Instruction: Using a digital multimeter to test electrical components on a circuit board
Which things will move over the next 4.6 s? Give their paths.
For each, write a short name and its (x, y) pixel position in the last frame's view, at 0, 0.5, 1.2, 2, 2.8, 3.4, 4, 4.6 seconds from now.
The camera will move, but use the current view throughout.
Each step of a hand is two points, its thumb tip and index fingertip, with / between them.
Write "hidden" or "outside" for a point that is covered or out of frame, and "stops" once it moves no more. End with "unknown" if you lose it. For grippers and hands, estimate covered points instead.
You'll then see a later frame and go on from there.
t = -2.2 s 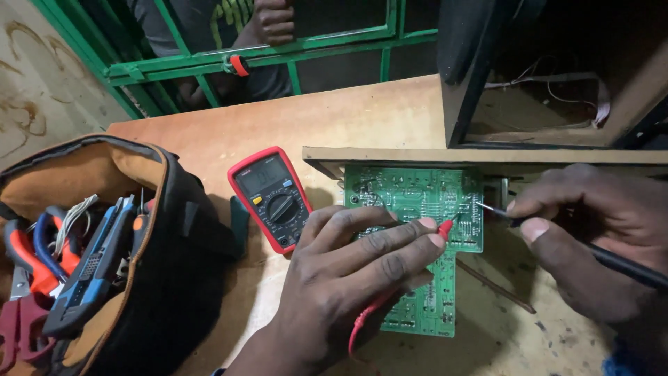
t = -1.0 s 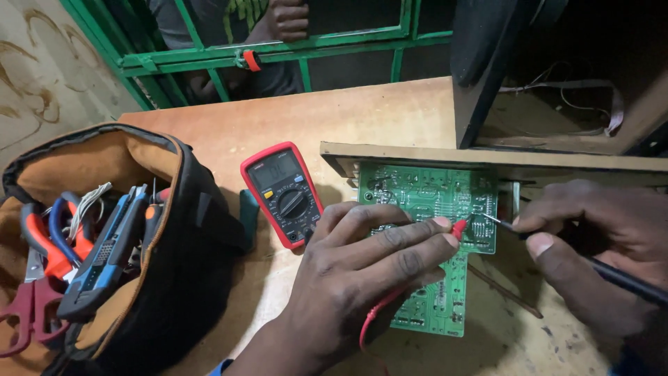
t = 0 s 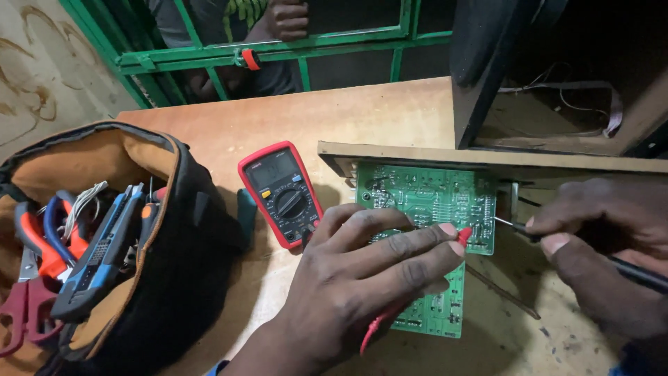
red multimeter probe: (424, 280) (430, 283) (427, 277) (419, 281) (331, 312) (339, 305) (326, 277) (326, 272)
black multimeter probe: (603, 259) (603, 262) (598, 248) (575, 274) (511, 292) (503, 300) stops
left hand: (450, 282)/(460, 248) (451, 287)/(463, 251) (449, 284)/(464, 248) (445, 285)/(455, 249) (355, 319)/(363, 286) (363, 310)/(371, 283) (332, 282)/(355, 265) (333, 273)/(353, 261)
right hand: (549, 232)/(528, 228) (545, 232)/(525, 226) (539, 214)/(529, 205) (519, 245)/(503, 230) (454, 279)/(461, 262) (450, 294)/(453, 276) (442, 294)/(446, 281) (444, 292)/(448, 278)

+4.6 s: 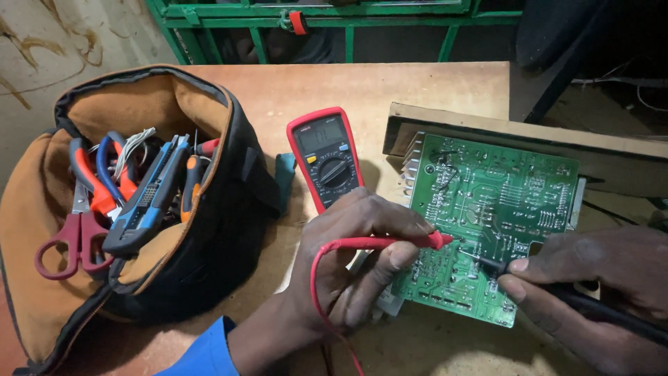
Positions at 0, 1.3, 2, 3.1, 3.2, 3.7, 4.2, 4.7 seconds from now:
red multimeter probe: (395, 242) (387, 241) (385, 244) (399, 293) (397, 292) (393, 289) (391, 294) (406, 312)
black multimeter probe: (568, 296) (549, 329) (551, 331) (590, 234) (577, 233) (562, 267) (552, 279) (540, 290)
left hand: (406, 244)/(421, 236) (407, 239)/(420, 250) (407, 243)/(418, 255) (447, 274)/(447, 253) (442, 270)/(440, 252) (434, 256)/(437, 249) (438, 261)/(445, 253) (441, 259)/(422, 271)
right hand: (501, 282)/(507, 268) (489, 322)/(498, 320) (485, 315)/(496, 316) (522, 216)/(535, 192) (503, 206)/(519, 186) (492, 245)/(497, 227) (482, 257)/(492, 241) (480, 265)/(481, 255)

